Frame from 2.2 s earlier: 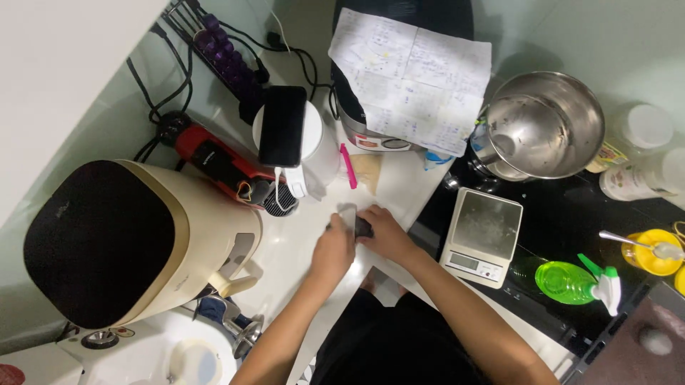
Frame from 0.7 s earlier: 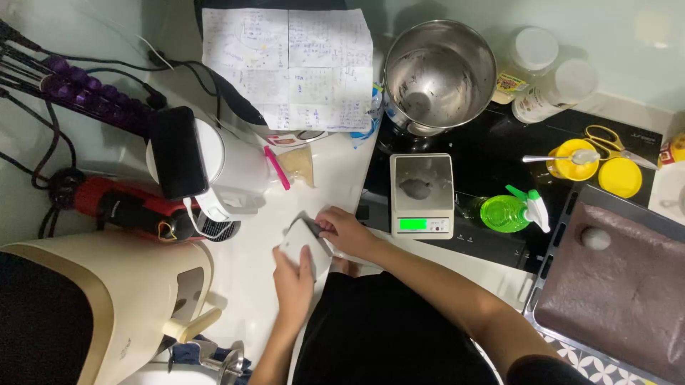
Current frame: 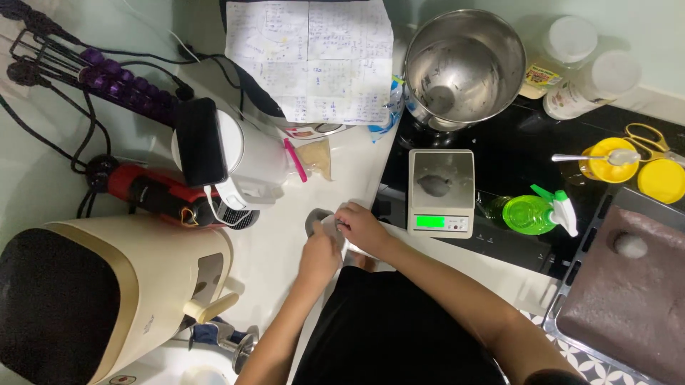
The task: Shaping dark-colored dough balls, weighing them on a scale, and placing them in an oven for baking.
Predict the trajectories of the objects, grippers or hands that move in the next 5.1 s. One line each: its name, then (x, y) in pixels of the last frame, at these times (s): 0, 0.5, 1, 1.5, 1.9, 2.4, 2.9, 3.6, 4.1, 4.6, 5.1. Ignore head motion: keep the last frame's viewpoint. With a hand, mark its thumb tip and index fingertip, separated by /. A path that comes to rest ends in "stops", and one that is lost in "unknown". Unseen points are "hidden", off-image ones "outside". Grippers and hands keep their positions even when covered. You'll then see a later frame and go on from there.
white plastic dough scraper: (331, 230) (344, 256) (325, 214) (318, 238) (321, 240) (336, 223) (334, 238) (320, 237) (308, 244) (322, 243) (306, 224)
left hand: (337, 235)/(327, 225) (344, 265)/(337, 252) (330, 222)/(320, 217) (319, 235)/(311, 232) (320, 243)/(312, 238) (339, 226)/(327, 215) (336, 242)/(327, 228) (318, 233)/(311, 227) (308, 242)/(302, 235) (325, 243)/(315, 229) (304, 224)/(292, 218)
right hand: (339, 227)/(337, 219) (435, 194)/(440, 175) (338, 220)/(332, 209) (347, 227)/(346, 216) (348, 227)/(344, 217) (356, 223)/(353, 209) (391, 207)/(388, 189) (345, 229)/(342, 221) (351, 224)/(345, 212) (400, 201)/(398, 187) (368, 206)/(363, 196)

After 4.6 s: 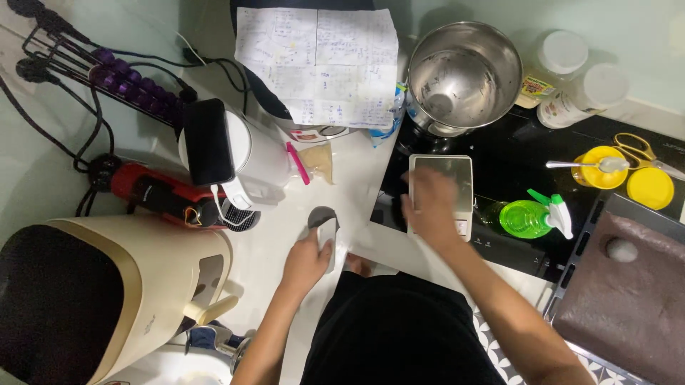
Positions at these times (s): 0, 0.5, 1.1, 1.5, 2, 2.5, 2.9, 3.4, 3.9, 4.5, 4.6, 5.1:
white plastic dough scraper: (326, 241) (310, 222) (289, 244) stops
dark dough ball: (441, 187) (441, 187) (434, 186) (428, 178) hidden hidden hidden (506, 302) hidden hidden hidden hidden
left hand: (328, 242)/(317, 228) (307, 222)/(295, 217) (372, 218)/(365, 203) (425, 187)/(428, 168) (455, 263)/(454, 243) (477, 292)/(481, 279) (469, 287)/(474, 276) (485, 297)/(492, 291) (499, 305)/(501, 297) (511, 314)/(513, 301) (494, 293)/(496, 283) (510, 299)/(509, 294)
right hand: (403, 199)/(401, 185) (370, 204)/(366, 195) (448, 186)/(447, 170) (455, 181)/(462, 166) (495, 185)/(400, 174) (526, 200)/(407, 182) (560, 216)/(423, 190) (559, 204)/(431, 179) (556, 209)/(416, 183) (570, 211)/(425, 177) (584, 209)/(435, 175) (574, 205)/(427, 175)

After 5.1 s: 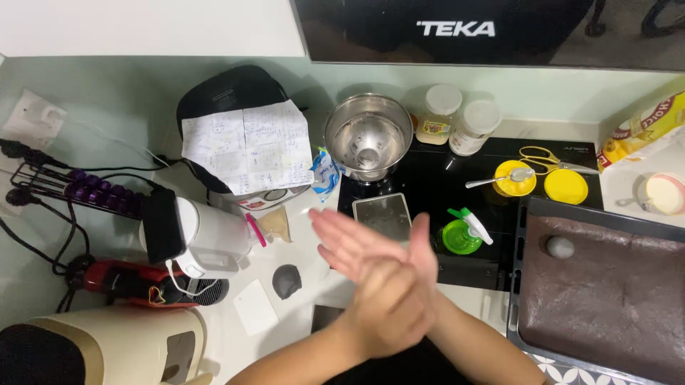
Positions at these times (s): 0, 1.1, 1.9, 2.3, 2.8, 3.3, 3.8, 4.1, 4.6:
left hand: (423, 300)/(415, 294) (409, 281)/(400, 270) (402, 279)/(397, 267) (421, 299)/(416, 288) (402, 278)/(395, 271) (407, 293)/(403, 281) (417, 290)/(410, 281) (424, 305)/(419, 294) (406, 284)/(398, 276)
right hand: (435, 208)/(326, 214) (422, 210)/(321, 219) (429, 207)/(330, 215) (417, 214)/(319, 224) (421, 216)/(329, 220) (427, 210)/(330, 220) (418, 216)/(322, 225) (424, 213)/(324, 223) (420, 218)/(324, 223)

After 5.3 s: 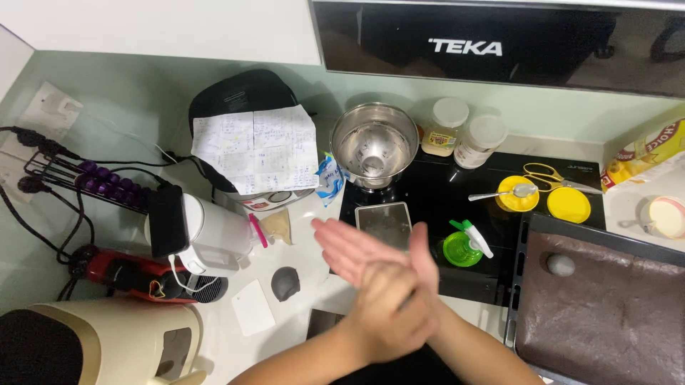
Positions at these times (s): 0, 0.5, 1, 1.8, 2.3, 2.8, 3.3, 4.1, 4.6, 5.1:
dark dough ball: (405, 301) (382, 277) (397, 308) hidden hidden hidden hidden hidden hidden hidden
left hand: (427, 304)/(419, 294) (409, 281)/(401, 273) (421, 309)/(415, 293) (416, 294)/(411, 284) (408, 291)/(404, 278) (419, 315)/(415, 302) (402, 313)/(397, 302) (442, 340)/(441, 325) outside/(550, 377) outside/(592, 371)
right hand: (431, 213)/(331, 220) (425, 225)/(332, 224) (431, 221)/(335, 223) (426, 227)/(329, 231) (439, 221)/(340, 226) (436, 223)/(330, 228) (421, 243)/(319, 239) (505, 285)/(393, 244) (602, 306)/(483, 263) (646, 328)/(526, 278)

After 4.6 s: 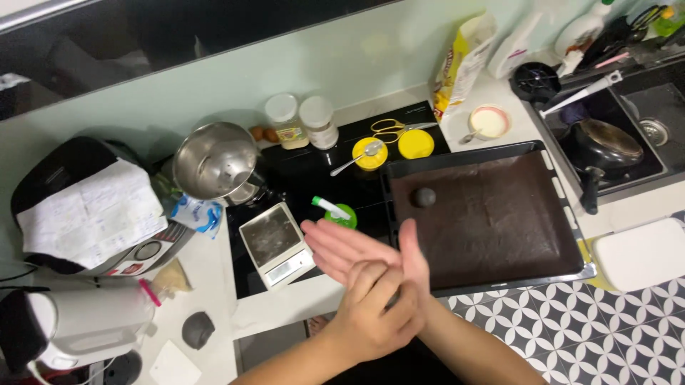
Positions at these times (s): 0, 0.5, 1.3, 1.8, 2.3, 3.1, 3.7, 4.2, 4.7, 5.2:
dark dough ball: hidden hidden hidden (453, 288) (453, 281) (453, 270) hidden hidden hidden (436, 268)
left hand: (412, 303)/(405, 291) (448, 285)/(441, 267) (470, 298)/(463, 282) (470, 296)/(465, 276) (468, 283)/(464, 263) (467, 285)/(463, 245) (479, 272)/(486, 240) (467, 289)/(471, 269) (476, 295)/(475, 277) (460, 276)/(456, 259)
right hand: (417, 213)/(320, 225) (458, 213)/(362, 219) (479, 211)/(384, 212) (483, 208)/(388, 210) (484, 212)/(388, 212) (476, 202)/(391, 204) (449, 216)/(391, 212) (501, 213)/(406, 208) (484, 211)/(388, 214) (489, 216)/(394, 213)

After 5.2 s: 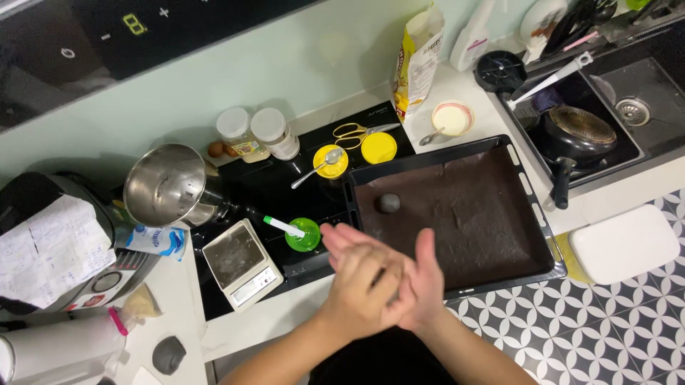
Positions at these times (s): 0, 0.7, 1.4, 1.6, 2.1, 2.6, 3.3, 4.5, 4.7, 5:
dark dough ball: (382, 282) (379, 280) hidden hidden hidden hidden (397, 282) (413, 261) (408, 260) (404, 260)
left hand: (409, 288)/(403, 271) (407, 289)/(401, 275) (421, 314)/(416, 303) (412, 302)/(402, 293) (413, 300)/(409, 285) (426, 311)/(418, 294) (419, 302)/(391, 254) (415, 273)/(411, 247) (413, 277)/(396, 241) (301, 306)/(298, 299)
right hand: (432, 225)/(339, 227) (427, 230)/(333, 234) (433, 227)/(335, 233) (424, 232)/(332, 237) (443, 229)/(343, 229) (430, 228)/(334, 233) (434, 217)/(348, 225) (437, 245)/(432, 242) (430, 255)/(431, 245) (394, 267)/(398, 244)

